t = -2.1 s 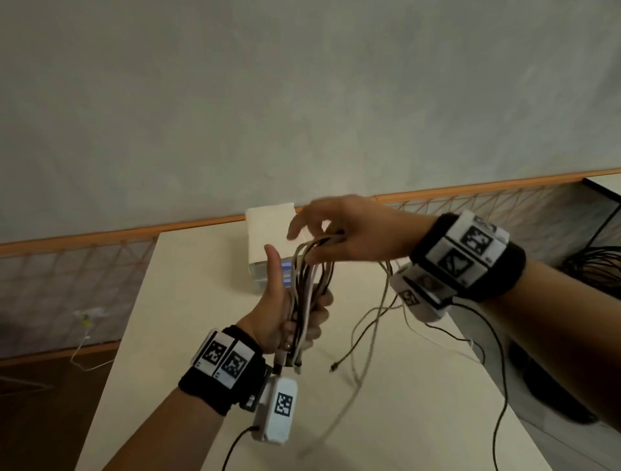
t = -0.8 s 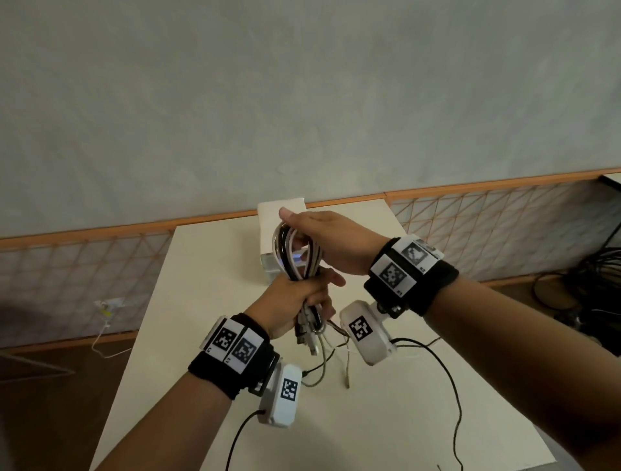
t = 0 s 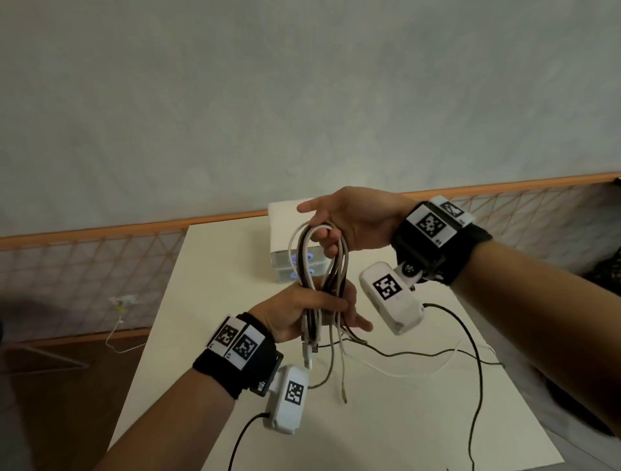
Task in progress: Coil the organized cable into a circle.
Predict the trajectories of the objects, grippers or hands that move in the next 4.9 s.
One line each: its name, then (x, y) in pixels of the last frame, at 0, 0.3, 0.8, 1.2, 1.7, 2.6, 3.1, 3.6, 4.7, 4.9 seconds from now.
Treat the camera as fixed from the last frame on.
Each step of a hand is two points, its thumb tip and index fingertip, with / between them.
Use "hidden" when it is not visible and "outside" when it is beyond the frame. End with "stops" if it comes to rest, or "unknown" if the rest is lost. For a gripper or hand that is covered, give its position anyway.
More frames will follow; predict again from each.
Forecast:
black and white cable bundle: (318, 285) (320, 283) (283, 233) (257, 233) (330, 283) (335, 288) (331, 277) (311, 254) (345, 279) (349, 282)
left hand: (346, 306)/(352, 302) (349, 304)/(360, 297) (295, 212)/(293, 214) (258, 211)/(265, 230) (303, 230)/(352, 283) (347, 313)/(351, 300) (357, 287)/(352, 292) (337, 248)/(329, 280) (383, 275)/(361, 295) (383, 287)/(354, 299)
right hand: (307, 219)/(300, 215) (307, 216)/(313, 213) (321, 275)/(323, 284) (331, 307)/(331, 310) (327, 255)/(318, 230) (342, 251)/(336, 258) (321, 206)/(347, 229) (333, 190)/(306, 233) (332, 267)/(325, 228) (337, 262)/(355, 247)

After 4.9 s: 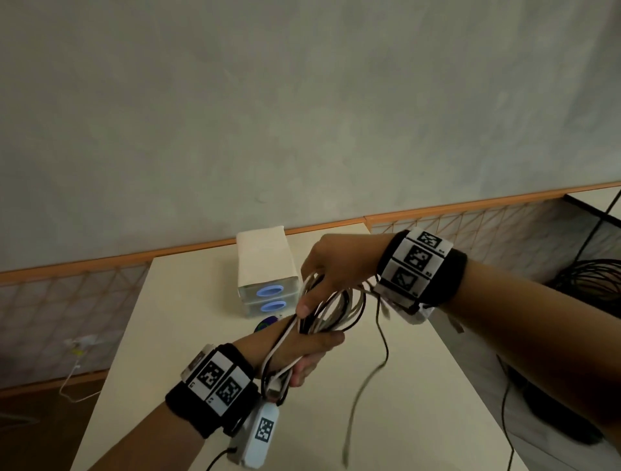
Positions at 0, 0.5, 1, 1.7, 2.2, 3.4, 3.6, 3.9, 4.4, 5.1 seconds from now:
black and white cable bundle: (310, 330) (280, 325) (277, 330) (278, 327) (225, 275) (279, 327) (280, 331) (270, 341) (278, 343) (253, 367)
left hand: (347, 333)/(317, 349) (301, 297)/(319, 330) (290, 298)/(333, 307) (304, 303)/(294, 321) (237, 256)/(261, 265) (307, 303)/(295, 331) (307, 306)/(295, 333) (299, 310)/(291, 338) (257, 295)/(318, 335) (299, 346)/(281, 353)
right hand: (296, 310)/(317, 289) (293, 280)/(285, 292) (275, 264)/(302, 275) (254, 255)/(270, 274) (274, 282)/(264, 299) (256, 260)/(276, 256) (273, 264)/(277, 268) (271, 271)/(271, 291) (285, 282)/(282, 284) (290, 374)/(259, 322)

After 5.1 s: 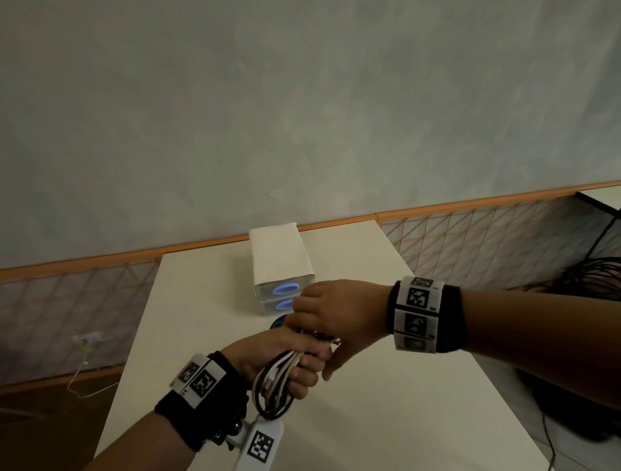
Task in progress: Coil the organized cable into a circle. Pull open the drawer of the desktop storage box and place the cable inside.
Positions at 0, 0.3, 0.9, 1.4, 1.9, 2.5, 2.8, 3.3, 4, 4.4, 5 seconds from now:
black and white cable bundle: (286, 369) (285, 366) (287, 372) (327, 315) (354, 292) (358, 289) (358, 292) (358, 302) (315, 325) (304, 322) (293, 312)
clear drawer with blue handle: (281, 306) (281, 306) (281, 306) (281, 306) (290, 286) (291, 289) (291, 292) (293, 309) (288, 318) (284, 317) (286, 322)
left hand: (333, 347)/(316, 354) (311, 370)/(313, 366) (267, 389)/(278, 389) (288, 323)/(292, 326) (289, 305)/(294, 307) (287, 302)/(290, 303) (288, 307)/(292, 309) (298, 341)/(301, 347) (302, 357)/(304, 362) (304, 363)/(308, 364) (298, 381)/(307, 384)
right hand: (323, 376)/(288, 322) (316, 337)/(306, 328) (291, 380)/(302, 361) (317, 324)/(328, 330) (344, 294)/(352, 303) (348, 290)/(357, 301) (348, 293)/(358, 304) (346, 304)/(356, 315) (300, 320)/(310, 332) (296, 310)/(298, 320) (285, 312)/(307, 307)

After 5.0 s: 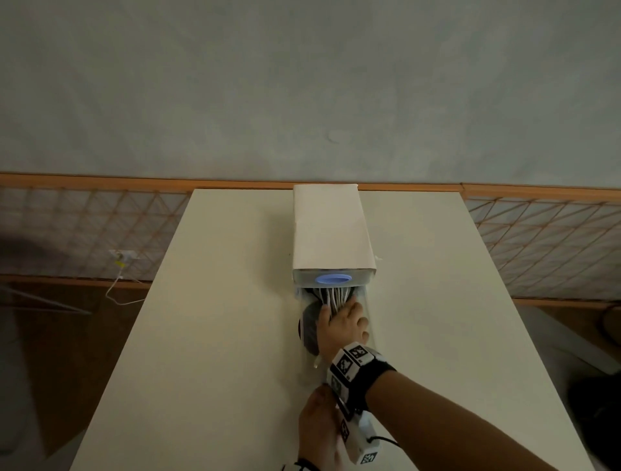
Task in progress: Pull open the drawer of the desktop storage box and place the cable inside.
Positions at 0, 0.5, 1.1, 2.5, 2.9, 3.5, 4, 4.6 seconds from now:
black and white cable bundle: (335, 303) (337, 317) (337, 321) (337, 294) (336, 291) (342, 293) (339, 292) (345, 294)
clear drawer with blue handle: (330, 340) (331, 339) (328, 337) (329, 308) (333, 300) stops
left hand: (327, 394)/(336, 396) (334, 381)/(342, 383) (319, 392)/(328, 384) (299, 257)/(293, 244) (299, 256)/(291, 243) (300, 256)/(296, 243) (301, 257)/(298, 244) (305, 260)/(307, 249)
right hand: (326, 304)/(354, 299) (318, 363)/(310, 347) (324, 394)/(332, 397) (338, 337)/(326, 321) (349, 307)/(348, 307) (329, 288)/(323, 302) (321, 302)/(318, 301) (328, 298)/(322, 301)

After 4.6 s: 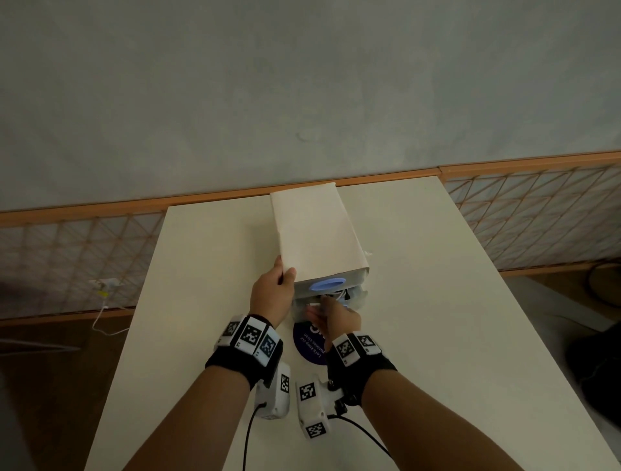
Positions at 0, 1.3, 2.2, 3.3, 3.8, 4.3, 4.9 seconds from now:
black and white cable bundle: (336, 296) (330, 296) (330, 296) (335, 301) (324, 303) (328, 301) (337, 299)
clear drawer with blue handle: (330, 304) (328, 300) (332, 302) (326, 315) (325, 317) (325, 311) (333, 308)
right hand: (320, 302)/(314, 306) (331, 303)/(321, 300) (323, 305)/(316, 306) (342, 300)/(344, 294) (317, 320)/(321, 316) (330, 340)/(325, 309) (333, 316)/(328, 314)

